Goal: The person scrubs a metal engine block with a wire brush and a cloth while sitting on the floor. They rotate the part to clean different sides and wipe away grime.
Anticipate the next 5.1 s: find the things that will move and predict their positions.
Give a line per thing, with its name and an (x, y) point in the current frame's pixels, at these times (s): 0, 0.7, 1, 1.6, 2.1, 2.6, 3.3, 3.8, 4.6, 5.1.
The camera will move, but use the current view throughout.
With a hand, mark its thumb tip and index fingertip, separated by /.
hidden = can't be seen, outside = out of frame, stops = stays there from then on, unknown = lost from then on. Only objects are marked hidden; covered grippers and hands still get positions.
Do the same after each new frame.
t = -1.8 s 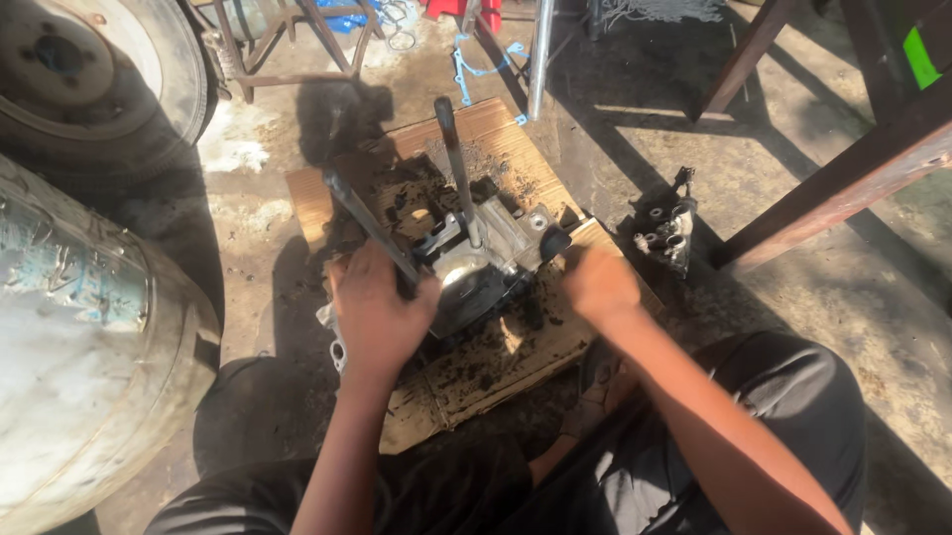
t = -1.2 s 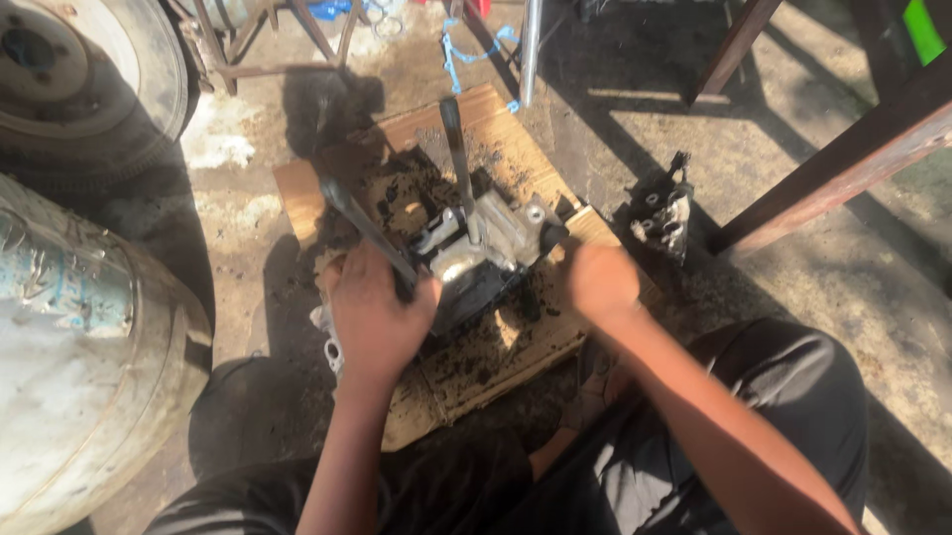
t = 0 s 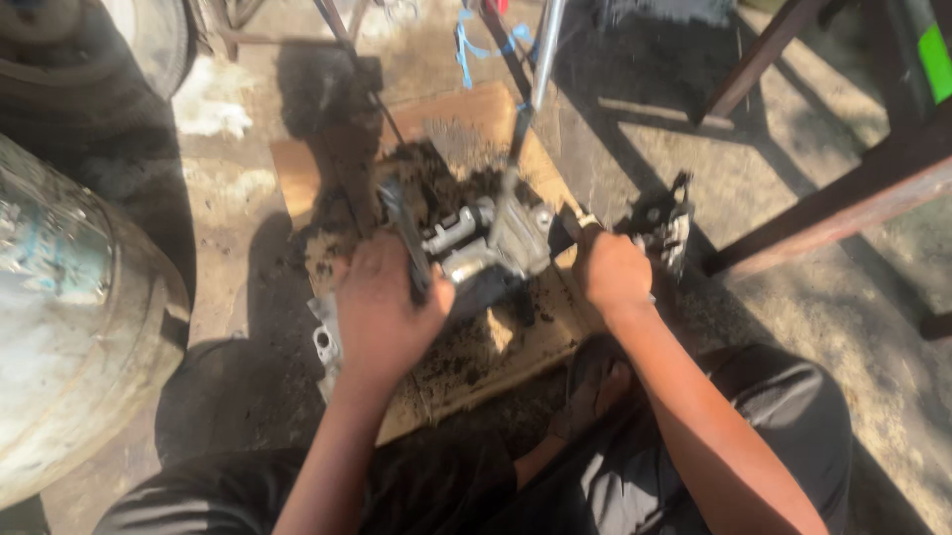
flat metal scraper tool: (571, 226) (552, 263) (563, 257) (567, 262) (560, 256) (542, 270) (565, 276) (574, 241) (567, 246) (572, 236)
left hand: (439, 279)/(407, 259) (436, 284)/(413, 264) (433, 282)/(412, 269) (439, 276)/(412, 244) (444, 266)/(409, 247) (433, 267)/(404, 240) (435, 262)/(405, 245) (433, 263)/(404, 232) (432, 266)/(407, 244) (436, 269)/(406, 248)
right hand: (584, 263)/(592, 271) (555, 281)/(559, 285) (576, 278)/(582, 288) (577, 291)/(581, 293) (576, 277)/(575, 258) (565, 297)/(560, 274) (584, 294)/(587, 301) (576, 242)/(596, 238) (581, 252)/(595, 254) (586, 256)/(577, 243)

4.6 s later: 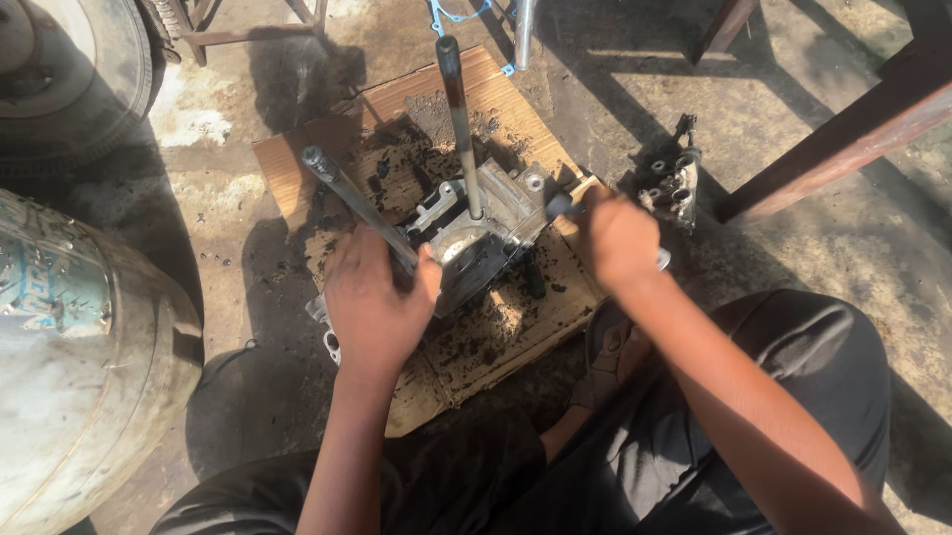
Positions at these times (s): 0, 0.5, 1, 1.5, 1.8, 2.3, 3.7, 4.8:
flat metal scraper tool: (568, 211) (572, 200) (553, 223) (539, 233) (533, 227) (599, 177) (575, 193) (586, 187)
right hand: (584, 215)/(599, 216) (589, 220)/(578, 207) (578, 240)/(580, 242) (560, 259)/(539, 237) (550, 241)/(543, 235) (592, 226)/(590, 208) (571, 242)/(570, 223) (599, 203)/(602, 201)

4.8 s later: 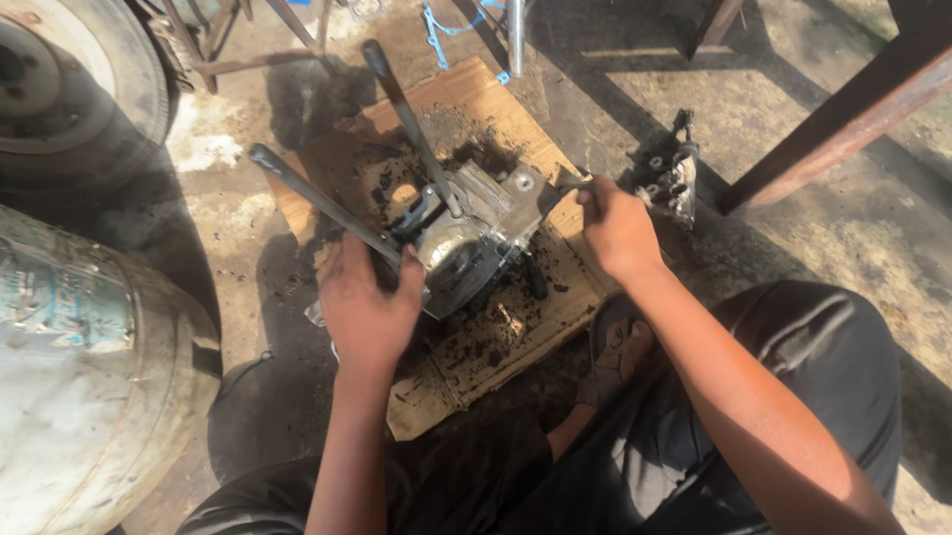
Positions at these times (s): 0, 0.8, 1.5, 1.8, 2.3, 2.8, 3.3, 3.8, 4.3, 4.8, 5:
metal engine block with long studs: (445, 251) (454, 262) (460, 280) (463, 268) (459, 283) (464, 286) (448, 271) (465, 283) (458, 267) (475, 282) (470, 288)
flat metal scraper tool: (573, 184) (553, 260) (582, 208) (562, 206) (534, 230) (533, 230) (520, 224) (519, 204) (569, 184) (574, 194) (571, 201)
left hand: (406, 251)/(376, 234) (421, 264)/(386, 242) (430, 291)/(373, 229) (426, 276)/(400, 242) (441, 294)/(407, 254) (436, 288)/(414, 254) (408, 266)/(410, 247) (441, 294)/(441, 252) (417, 258)/(410, 209) (439, 268)/(299, 220) (418, 198)/(202, 165)
right hand: (585, 198)/(589, 197) (564, 269)/(556, 254) (602, 224)/(597, 221) (576, 233)/(563, 211) (545, 247)/(534, 232) (548, 246)/(520, 222) (528, 248)/(509, 230) (520, 223)/(515, 204) (563, 195)/(579, 179) (556, 199)/(569, 198) (549, 209)/(558, 206)

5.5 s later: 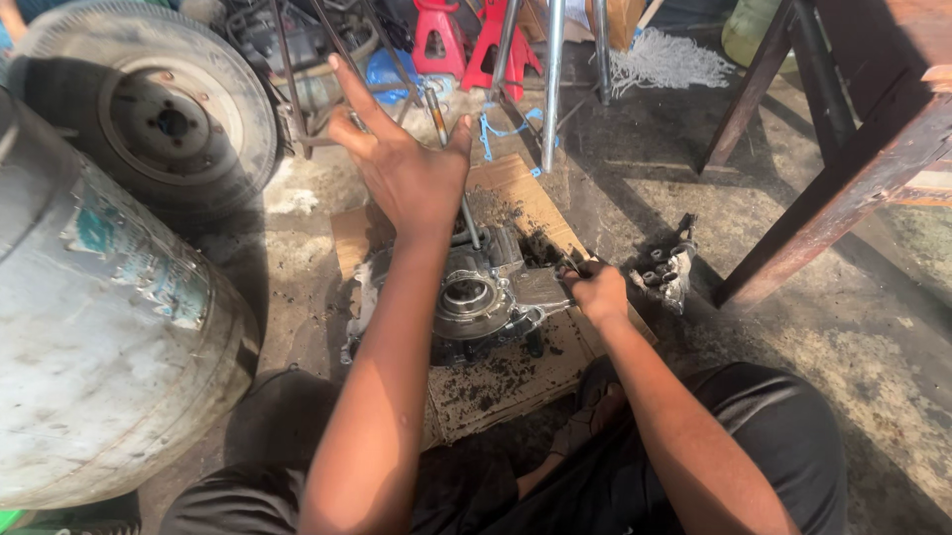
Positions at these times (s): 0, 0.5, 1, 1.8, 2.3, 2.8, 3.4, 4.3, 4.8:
metal engine block with long studs: (467, 293) (467, 293) (468, 285) (436, 232) (473, 258) (452, 274) (451, 266) (454, 276) (455, 276)
flat metal scraper tool: (580, 267) (581, 256) (585, 260) (523, 280) (592, 222) (558, 226) (520, 258) (501, 294) (500, 290)
left hand: (460, 124)/(320, 55) (446, 154)/(281, 149) (405, 171)/(284, 109) (376, 158)/(344, 63) (438, 249)/(425, 165) (351, 288)/(359, 247) (346, 280)/(359, 246) (340, 287)/(353, 256) (339, 291)/(343, 255)
right hand: (564, 273)/(573, 272) (560, 245)/(582, 253) (570, 247)/(577, 261) (515, 284)/(539, 286) (588, 224)/(602, 216) (566, 241)/(561, 231) (519, 267)/(530, 285) (507, 314)/(508, 320) (505, 296)/(517, 294)

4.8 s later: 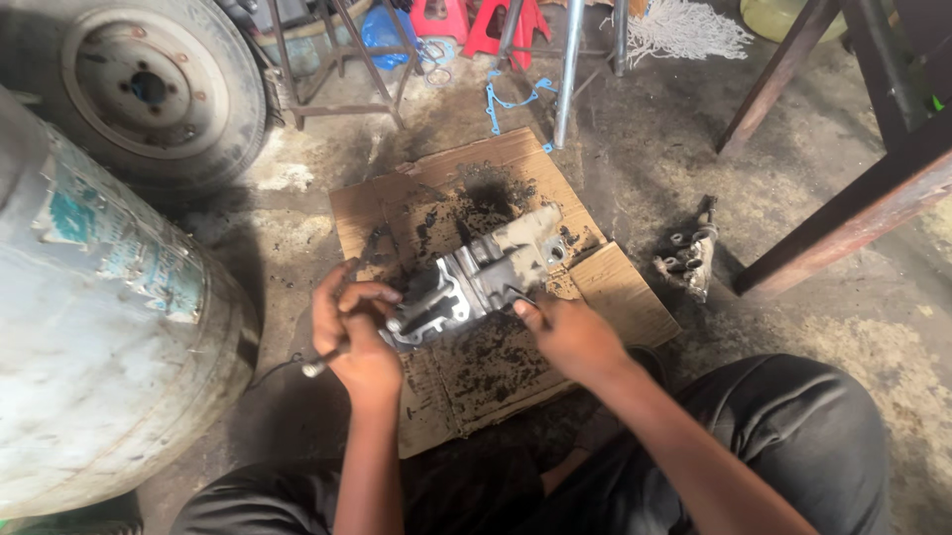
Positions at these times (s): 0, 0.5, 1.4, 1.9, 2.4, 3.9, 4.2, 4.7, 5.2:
metal engine block with long studs: (470, 281) (474, 296) (470, 275) (471, 272) (464, 271) (443, 245) (448, 240) (455, 254) (442, 236)
flat metal scraper tool: (521, 297) (537, 294) (528, 288) (531, 273) (529, 281) (525, 274) (527, 273) (528, 272) (533, 265)
left hand: (351, 305)/(355, 264) (391, 318)/(400, 275) (393, 298)/(399, 271) (391, 293)/(398, 265) (391, 285)/(370, 255) (361, 281)/(416, 277) (339, 247)/(415, 258) (397, 328)/(422, 267) (335, 261)/(329, 191)
right hand: (528, 305)/(538, 301) (542, 311)/(548, 284) (540, 306)/(532, 290) (543, 300)/(528, 278) (538, 298)/(531, 287) (524, 292)/(524, 278) (528, 289)/(530, 282) (526, 290)/(524, 268) (539, 288)/(536, 279)

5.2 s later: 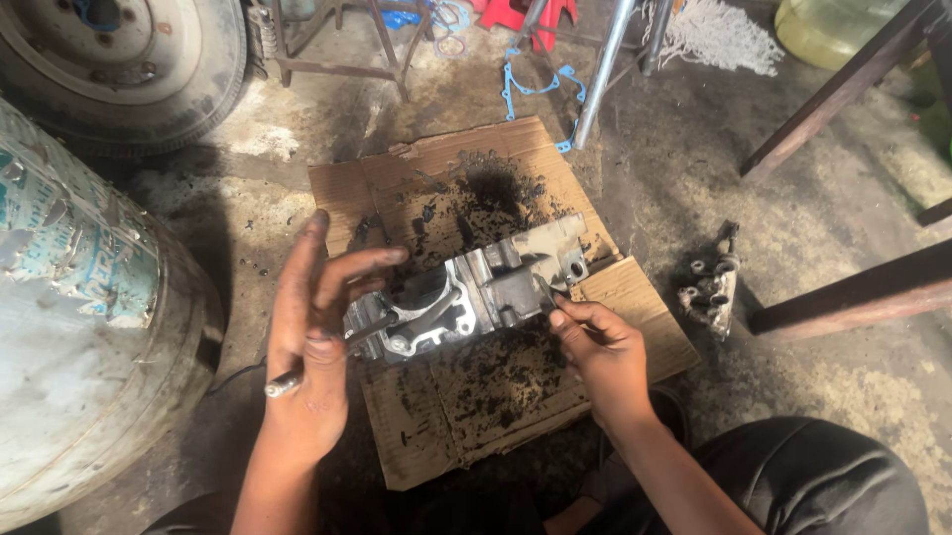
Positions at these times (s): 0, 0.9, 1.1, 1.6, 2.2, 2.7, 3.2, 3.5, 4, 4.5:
flat metal scraper tool: (549, 294) (556, 321) (522, 346) (526, 308) (509, 320) (546, 330) (558, 299) (546, 308) (527, 319) (542, 302)
left hand: (322, 331)/(315, 214) (356, 302)/(377, 268) (360, 301)/(385, 273) (363, 297)/(390, 275) (361, 300)/(393, 278) (384, 292)/(415, 278) (374, 286)/(414, 278) (373, 286)/(410, 267) (368, 304)/(406, 263) (379, 309)/(413, 265)
right hand: (554, 322)/(550, 310) (553, 340)/(548, 321) (529, 359)/(523, 344) (536, 332)/(537, 316) (525, 343)/(520, 333) (555, 321)/(557, 331) (564, 321)/(568, 334) (553, 338)/(562, 338) (542, 342)/(534, 317) (548, 338)/(544, 326)

